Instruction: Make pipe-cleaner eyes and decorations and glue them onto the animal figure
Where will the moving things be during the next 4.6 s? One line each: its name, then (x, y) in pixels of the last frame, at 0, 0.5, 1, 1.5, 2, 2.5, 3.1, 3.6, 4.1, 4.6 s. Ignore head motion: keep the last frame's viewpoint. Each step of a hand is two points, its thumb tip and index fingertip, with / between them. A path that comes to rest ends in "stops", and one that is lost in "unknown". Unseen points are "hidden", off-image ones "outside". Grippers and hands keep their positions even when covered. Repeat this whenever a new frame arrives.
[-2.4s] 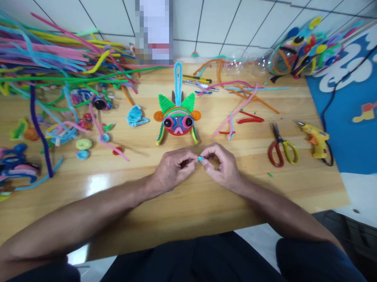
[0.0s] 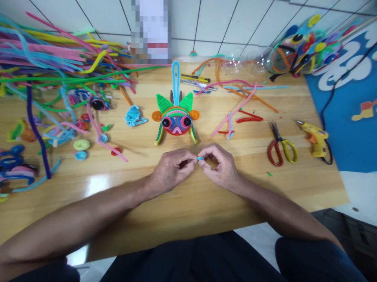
small light-blue pipe-cleaner coil: (200, 159) (199, 159) (199, 159) (199, 158) (198, 158) (196, 158) (199, 159) (199, 158) (197, 156) (187, 173)
left hand: (194, 161)/(197, 165) (193, 162)/(195, 168) (194, 162)/(194, 170) (193, 160)/(196, 165) (194, 160)/(196, 162) (194, 159)/(196, 163) (193, 159)/(194, 163) (197, 156)/(195, 160) (196, 153)/(192, 159) (188, 157)/(185, 163)
right hand: (202, 159)/(200, 159) (201, 159)/(201, 162) (203, 160)/(202, 163) (202, 159)/(199, 159) (202, 158)/(200, 159) (202, 158)/(198, 160) (201, 158)/(198, 153) (202, 156)/(203, 161) (201, 154)/(202, 159) (191, 172)/(195, 174)

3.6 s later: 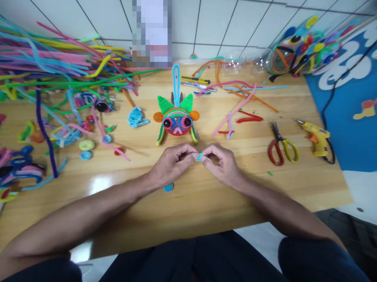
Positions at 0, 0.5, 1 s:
small light-blue pipe-cleaner coil: (200, 157) (198, 156) (189, 173)
left hand: (197, 156)/(196, 160) (196, 153)/(193, 159) (189, 157)/(186, 163)
right hand: (202, 156)/(204, 161) (201, 154)/(203, 158) (192, 172)/(196, 174)

